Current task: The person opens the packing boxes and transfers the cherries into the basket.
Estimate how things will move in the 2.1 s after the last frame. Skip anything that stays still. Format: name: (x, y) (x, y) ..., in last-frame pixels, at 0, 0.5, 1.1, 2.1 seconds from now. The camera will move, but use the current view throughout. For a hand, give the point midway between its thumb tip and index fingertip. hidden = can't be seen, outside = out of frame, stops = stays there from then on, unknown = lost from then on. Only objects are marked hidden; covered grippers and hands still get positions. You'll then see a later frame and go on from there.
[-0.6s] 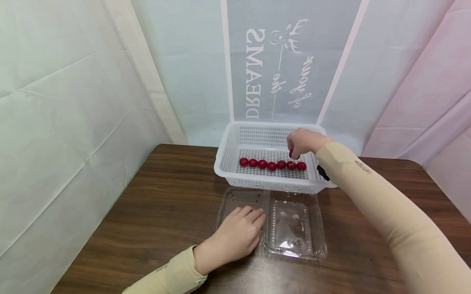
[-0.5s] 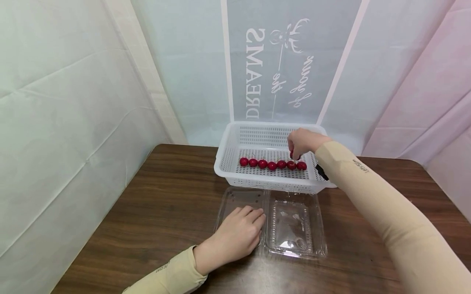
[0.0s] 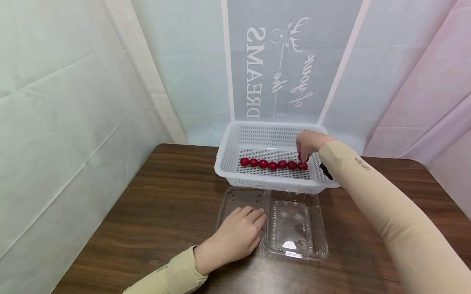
red cherry: (301, 158) (309, 162) (312, 164) (308, 167)
right hand: (308, 158) (314, 161) (316, 164) (311, 166)

